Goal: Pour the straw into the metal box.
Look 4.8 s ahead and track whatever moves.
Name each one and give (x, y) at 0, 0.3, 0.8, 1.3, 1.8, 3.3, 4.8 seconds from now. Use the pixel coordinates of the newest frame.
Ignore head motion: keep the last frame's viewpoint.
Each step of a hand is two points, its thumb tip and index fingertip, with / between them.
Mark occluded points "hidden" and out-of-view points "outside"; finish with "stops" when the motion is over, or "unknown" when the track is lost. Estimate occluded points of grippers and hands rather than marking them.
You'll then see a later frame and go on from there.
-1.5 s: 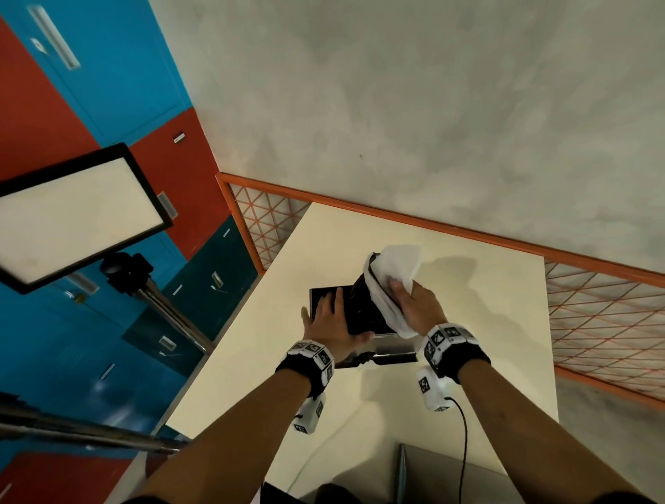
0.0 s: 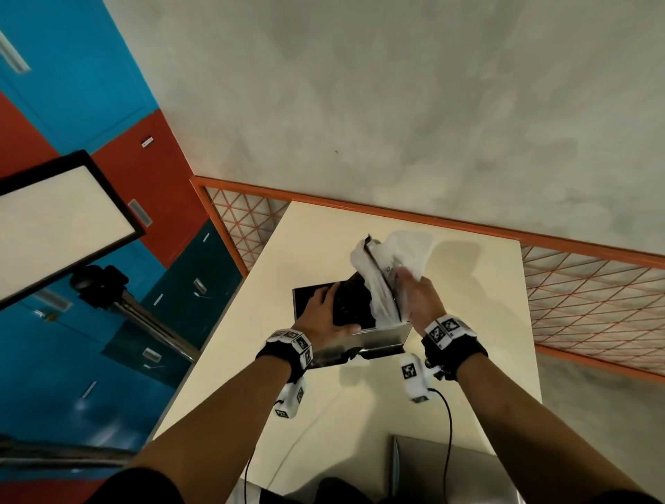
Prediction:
white plastic bag: (391, 272) (378, 278) (397, 268) (355, 273) (354, 270) (363, 259) (305, 346)
bundle of black straws: (354, 299) (355, 301) (363, 299) (336, 308) (334, 303) (345, 296) (374, 294)
left hand: (360, 326)/(336, 281) (360, 323)/(347, 279) (362, 315)/(354, 280) (350, 330)/(334, 285) (335, 307)/(333, 291) (337, 334)/(315, 276) (259, 336)/(264, 333)
right hand: (397, 269)/(387, 283) (383, 273)/(381, 278) (401, 263)/(406, 259) (339, 291)/(349, 267) (356, 275)/(353, 267) (364, 262)/(361, 245) (338, 331)/(330, 338)

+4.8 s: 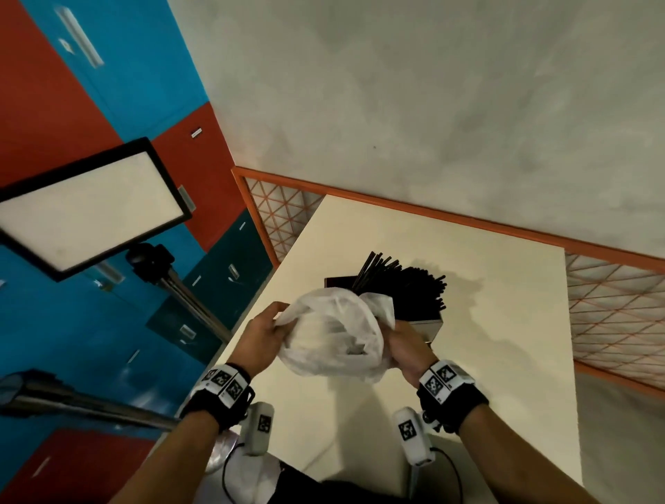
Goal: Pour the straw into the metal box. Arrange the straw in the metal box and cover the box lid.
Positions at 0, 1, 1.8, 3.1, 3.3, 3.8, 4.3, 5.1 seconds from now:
white plastic bag: (335, 333) (278, 375) (261, 356) stops
bundle of black straws: (405, 288) (405, 288) (393, 292) (399, 295) (395, 295) (395, 294) (394, 293) (390, 289)
left hand: (292, 319)/(297, 317) (238, 376)/(232, 352) (377, 317)/(353, 269) (384, 310)/(377, 279) (389, 317)/(371, 277) (390, 318)/(368, 277) (390, 319)/(367, 277) (389, 320)/(359, 270)
right hand: (369, 321)/(360, 326) (316, 396)/(318, 399) (440, 287)/(433, 284) (411, 311)/(424, 298) (402, 314)/(419, 298) (399, 313)/(418, 298) (392, 314)/(413, 295) (390, 309)/(394, 300)

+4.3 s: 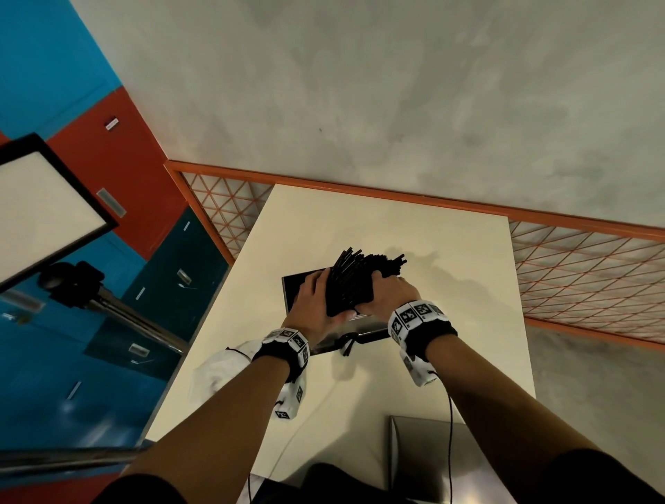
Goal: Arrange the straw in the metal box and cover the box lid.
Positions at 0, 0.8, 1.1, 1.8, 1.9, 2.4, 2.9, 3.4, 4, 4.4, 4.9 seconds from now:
left hand: (354, 311)/(327, 270) (354, 313)/(317, 264) (355, 316)/(318, 264) (358, 305)/(341, 258) (347, 305)/(340, 260) (358, 313)/(337, 268) (362, 314)/(336, 270) (363, 314)/(330, 266) stops
right hand: (356, 306)/(375, 282) (354, 301)/(356, 291) (362, 276)/(365, 278) (372, 270)/(370, 274) (374, 269)/(371, 273) (376, 273)/(373, 286) (391, 263)/(398, 257) (354, 283)/(373, 283) (345, 281)/(357, 282) (352, 328)/(354, 287) (365, 304)/(361, 279)

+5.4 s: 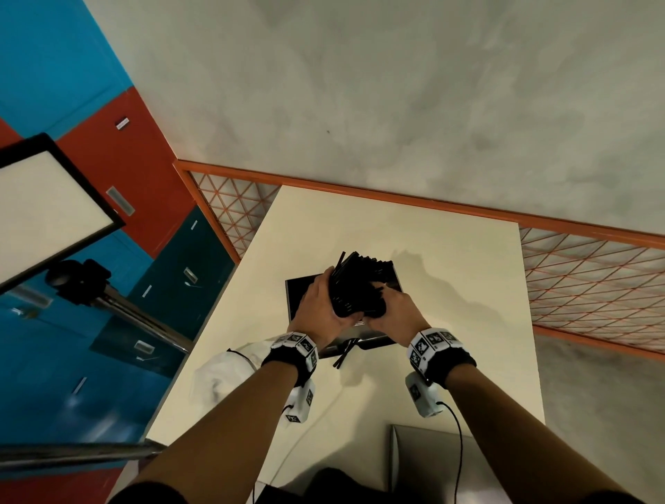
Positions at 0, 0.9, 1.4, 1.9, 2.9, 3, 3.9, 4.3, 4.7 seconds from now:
left hand: (362, 315)/(334, 269) (359, 314)/(335, 270) (358, 313)/(345, 266) (354, 314)/(357, 268) (362, 318)/(342, 272) stops
right hand: (364, 316)/(365, 287) (361, 304)/(362, 291) (376, 286)/(373, 281) (403, 261)/(401, 258) (388, 313)/(395, 300) (379, 315)/(393, 296) (374, 310)/(382, 309) (374, 315)/(372, 295) (366, 303)/(361, 287)

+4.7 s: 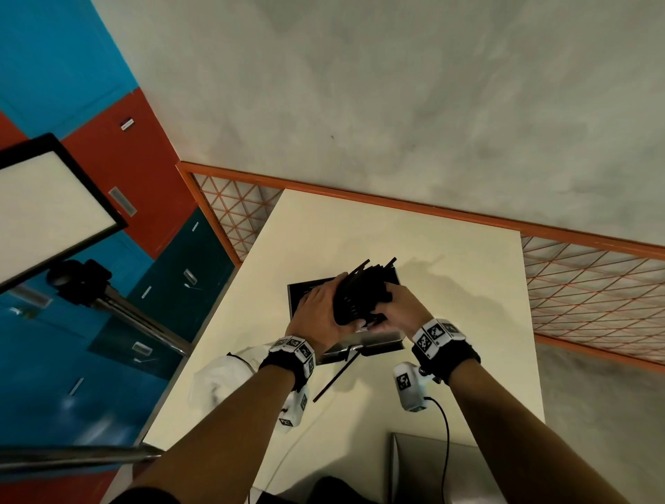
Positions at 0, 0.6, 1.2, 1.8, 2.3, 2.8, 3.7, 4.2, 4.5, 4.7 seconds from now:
bundle of black straws: (361, 294) (376, 286) (383, 279) (370, 293) (370, 297) (356, 300) (352, 299) (360, 299) stops
left hand: (362, 322)/(343, 273) (370, 318)/(364, 263) (365, 309)/(376, 255) (350, 321)/(364, 270) (357, 323)/(369, 278) (362, 319)/(362, 274) (357, 319)/(351, 279) (353, 319)/(351, 287) (353, 318)/(353, 283) (352, 319)/(348, 279)
right hand: (369, 309)/(364, 293) (391, 294)/(378, 289) (400, 283)/(386, 281) (394, 295)/(388, 296) (418, 263)/(423, 261) (379, 275)/(382, 266) (371, 288)/(375, 275) (348, 366)/(344, 356) (357, 359)/(347, 351) (357, 358)/(352, 355)

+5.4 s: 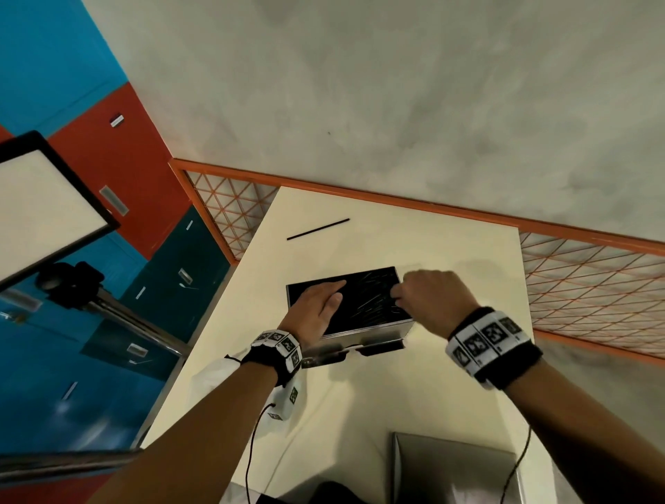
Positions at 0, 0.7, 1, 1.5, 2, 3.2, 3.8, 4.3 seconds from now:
bundle of black straws: (354, 299) (330, 310) (330, 310) (330, 310) (330, 310) (350, 299) (352, 301) (353, 305)
single black straw: (318, 229) (326, 211) (318, 211) (323, 217) (328, 211) hidden hidden hidden
left hand: (339, 294)/(343, 281) (313, 232)/(317, 233) (301, 229)/(303, 228) (309, 229)/(311, 226) (319, 231)/(315, 226) (347, 319)/(331, 282) (344, 319)/(372, 281) (376, 338)/(355, 292)
right hand: (400, 295)/(399, 301) (334, 299)/(339, 276) (336, 297)/(338, 273) (337, 297)/(339, 274) (337, 294)/(340, 273) (381, 281)/(380, 270) (387, 274)/(391, 264) (371, 307)/(370, 305)

